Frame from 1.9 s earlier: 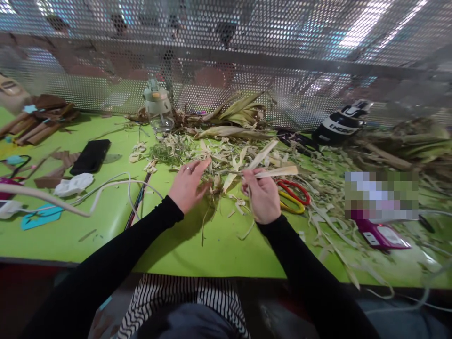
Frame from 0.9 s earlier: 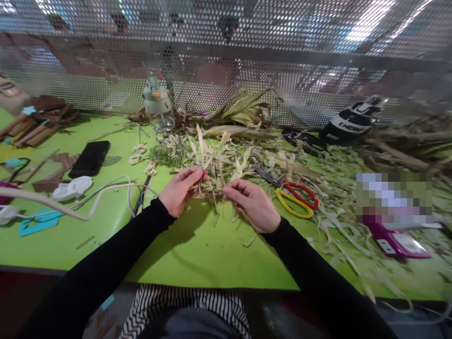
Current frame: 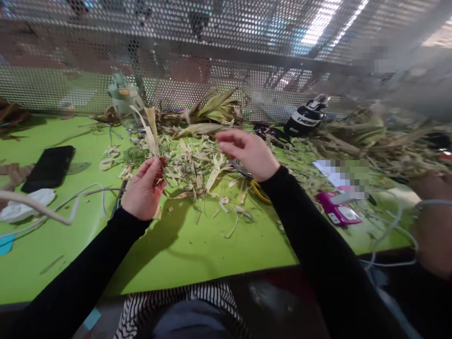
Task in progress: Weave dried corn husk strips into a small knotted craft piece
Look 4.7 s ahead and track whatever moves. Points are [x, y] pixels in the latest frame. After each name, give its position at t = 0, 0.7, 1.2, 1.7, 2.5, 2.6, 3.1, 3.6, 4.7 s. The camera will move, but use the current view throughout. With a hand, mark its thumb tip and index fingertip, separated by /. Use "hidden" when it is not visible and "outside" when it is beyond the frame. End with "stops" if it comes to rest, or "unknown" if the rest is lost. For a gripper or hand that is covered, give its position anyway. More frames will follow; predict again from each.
bunch of pale corn husk strips: [153, 143] [175, 151] [187, 160] [202, 175] [198, 176] [196, 178] [191, 177] [193, 178] [175, 161]
wide pale corn husk strip: hidden [263, 168] [233, 162] [220, 172] [214, 171] [207, 172] hidden hidden hidden
left hand: [163, 158]/[160, 160] [178, 167]/[177, 169] [187, 176]/[185, 178] [198, 188]/[199, 190] [196, 182]/[193, 187] [195, 181]/[191, 188] [202, 187]/[196, 189] [200, 188]/[196, 189] [185, 173]/[180, 177]
right hand: [225, 139]/[220, 136] [258, 170]/[256, 169] [238, 164]/[239, 167] [224, 162]/[219, 166] [202, 182]/[209, 175] [202, 183]/[209, 175] [198, 188]/[204, 189] [200, 191]/[202, 194] [231, 165]/[231, 169]

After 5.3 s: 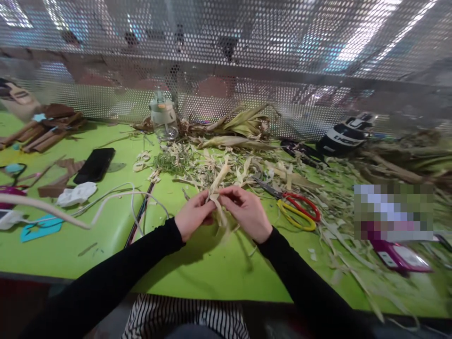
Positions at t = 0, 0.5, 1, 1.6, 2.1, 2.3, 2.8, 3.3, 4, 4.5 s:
left hand: [228, 200]/[222, 201] [221, 194]/[213, 199] [215, 190]/[209, 198] [221, 200]/[218, 208] [223, 199]/[228, 205] [220, 195]/[225, 201] [223, 201]/[225, 210] unknown
right hand: [217, 197]/[216, 196] [218, 199]/[225, 210] [219, 203]/[222, 205] [221, 199]/[224, 201] [223, 198]/[227, 198] [224, 197]/[226, 199] [223, 198]/[227, 202] [218, 198]/[224, 202] [231, 187]/[231, 191] [227, 193]/[236, 187]

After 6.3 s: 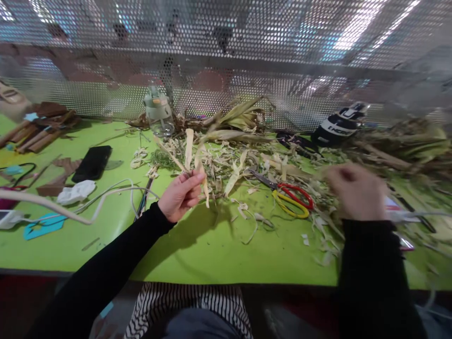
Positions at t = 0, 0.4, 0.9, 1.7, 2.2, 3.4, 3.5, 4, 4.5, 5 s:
bunch of pale corn husk strips: [191, 164] [208, 176] [211, 179] [218, 180] [219, 178] [212, 176] [218, 179] [225, 181] [229, 183] [210, 174]
left hand: [208, 176]/[198, 181] [216, 188]/[214, 190] [214, 185]/[216, 191] [224, 191]/[221, 199] [223, 190]/[219, 199] [212, 188]/[212, 196] [213, 191]/[214, 199] [219, 195]/[221, 204] [222, 198]/[222, 209] [208, 181]/[210, 190]
right hand: [314, 171]/[301, 184] [217, 185]/[218, 186] [219, 187]/[217, 188] [221, 184]/[222, 190] [219, 188]/[223, 194] [217, 191]/[216, 189] [225, 182]/[225, 185] [236, 178]/[232, 183] [238, 176]/[237, 183] [219, 186]/[220, 187]

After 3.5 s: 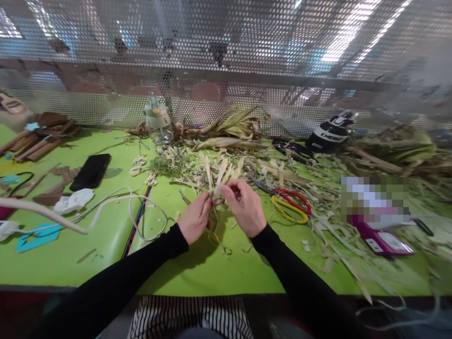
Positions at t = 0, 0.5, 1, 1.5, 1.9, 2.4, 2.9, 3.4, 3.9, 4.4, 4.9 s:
bunch of pale corn husk strips: [215, 185] [222, 187] [226, 189] [207, 180] [221, 182] [227, 184] [228, 185] [171, 137] [146, 130] [145, 134] [176, 143]
thin corn husk strip: hidden hidden hidden hidden hidden hidden hidden hidden hidden [207, 167] [264, 160]
left hand: [211, 197]/[212, 205] [216, 201]/[219, 210] [220, 204]/[220, 215] [205, 187]/[208, 196] [217, 197]/[216, 209] [221, 201]/[219, 208] [224, 205]/[222, 218] [180, 163]/[182, 169] [159, 156]/[156, 160] [156, 157]/[155, 161] [183, 169]/[181, 173]
right hand: [222, 188]/[222, 191] [232, 184]/[229, 189] [234, 181]/[234, 188] [217, 192]/[217, 193] [216, 193]/[220, 204] [216, 198]/[216, 206] [221, 195]/[220, 205] [243, 199]/[243, 201] [220, 201]/[216, 205] [207, 157]/[210, 162] [273, 143]/[279, 142]

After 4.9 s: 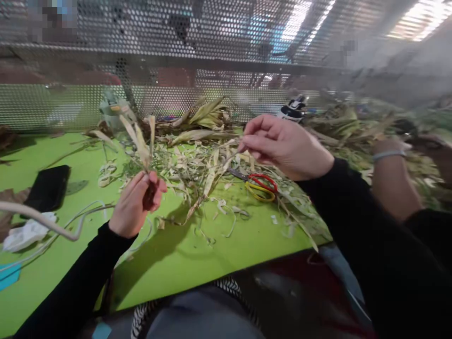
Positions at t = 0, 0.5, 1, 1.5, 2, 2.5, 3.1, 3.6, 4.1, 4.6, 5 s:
bunch of pale corn husk strips: [143, 149] [168, 154] [224, 163] [153, 158] [192, 169] [191, 165] [202, 169] [216, 179] [185, 166] [240, 250] [190, 184]
thin corn husk strip: [232, 157] [237, 213] [230, 196] [219, 175] [207, 180] [208, 176] [213, 173] [203, 192] [192, 212] [216, 202] [196, 210]
left hand: [155, 175]/[155, 180] [172, 178]/[173, 186] [223, 183]/[222, 191] [165, 173]/[165, 178] [196, 183]/[198, 190] [192, 179]/[195, 187] [201, 185]/[202, 194] [200, 200]/[205, 214] [182, 182]/[186, 182] [212, 228]/[211, 230] [190, 188]/[191, 188]
right hand: [238, 140]/[243, 138] [248, 210]/[247, 206] [228, 194]/[228, 193] [231, 172]/[236, 177] [209, 168]/[216, 172] [211, 164]/[218, 169] [219, 158]/[224, 164] [212, 193]/[218, 192] [199, 216]/[200, 219] [221, 187]/[218, 188] [205, 220]/[202, 220]

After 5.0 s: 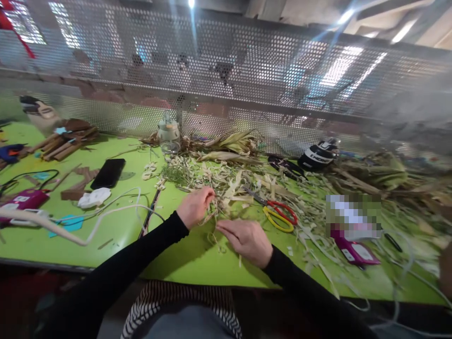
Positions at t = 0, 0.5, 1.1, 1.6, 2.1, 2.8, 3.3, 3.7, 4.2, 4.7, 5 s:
bunch of pale corn husk strips: [214, 193] [232, 203] [221, 192] [217, 176] [227, 186] [212, 181] [206, 181] [209, 184] [208, 194] [215, 194] [213, 195]
thin corn husk strip: [215, 217] [219, 216] [222, 206] [220, 206] hidden hidden hidden hidden hidden hidden hidden
left hand: [213, 196]/[214, 197] [218, 203]/[218, 204] [212, 193]/[210, 193] [211, 193]/[214, 188] [217, 198]/[215, 197] [206, 189]/[202, 186] [208, 190]/[211, 187] [209, 197]/[216, 195] [209, 205]/[214, 205] [213, 212]/[213, 215] [214, 202]/[213, 209]
right hand: [221, 227]/[217, 228] [220, 219]/[219, 225] [228, 208]/[231, 217] [224, 212]/[225, 219] [238, 184]/[238, 171] [215, 197]/[214, 201] [217, 198]/[219, 192] [217, 201]/[214, 200] [213, 212]/[208, 210] [220, 200]/[221, 203] [219, 205]/[219, 204]

